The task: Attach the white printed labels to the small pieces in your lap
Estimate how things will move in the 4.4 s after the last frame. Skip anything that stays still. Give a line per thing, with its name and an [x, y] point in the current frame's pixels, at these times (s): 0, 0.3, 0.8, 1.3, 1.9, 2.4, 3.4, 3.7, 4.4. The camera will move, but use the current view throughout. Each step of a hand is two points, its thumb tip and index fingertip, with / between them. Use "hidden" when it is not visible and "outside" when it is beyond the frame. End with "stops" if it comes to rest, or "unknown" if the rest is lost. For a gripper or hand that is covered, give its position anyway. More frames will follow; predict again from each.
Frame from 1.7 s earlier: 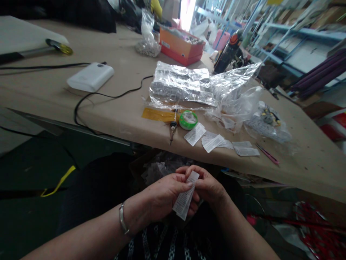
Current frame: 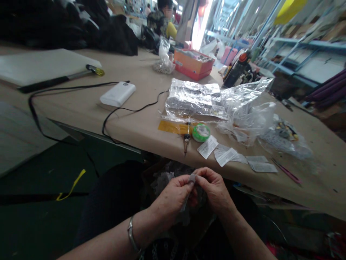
small bundle of white printed labels: [190, 185] [183, 169] [183, 163] [183, 162] [184, 162] hidden hidden hidden hidden
long white printed label: hidden hidden hidden hidden hidden [203, 150] [202, 179] [201, 186] [206, 186]
white printed label: hidden hidden hidden hidden hidden hidden hidden [229, 154] [205, 193]
left hand: [199, 182]/[198, 190] [187, 171]/[189, 172] [182, 159]/[185, 164] [182, 158]/[184, 162] [181, 159]/[184, 165] [170, 166]/[174, 164] [210, 172]/[212, 174] [212, 174]/[210, 174] [214, 177]/[218, 178]
right hand: [195, 177]/[196, 180] [187, 168]/[189, 171] [187, 161]/[187, 164] [187, 160]/[187, 162] [187, 164]/[187, 164] [205, 137]/[203, 133] [211, 190]/[205, 186] [229, 166]/[224, 158] [210, 199]/[203, 197]

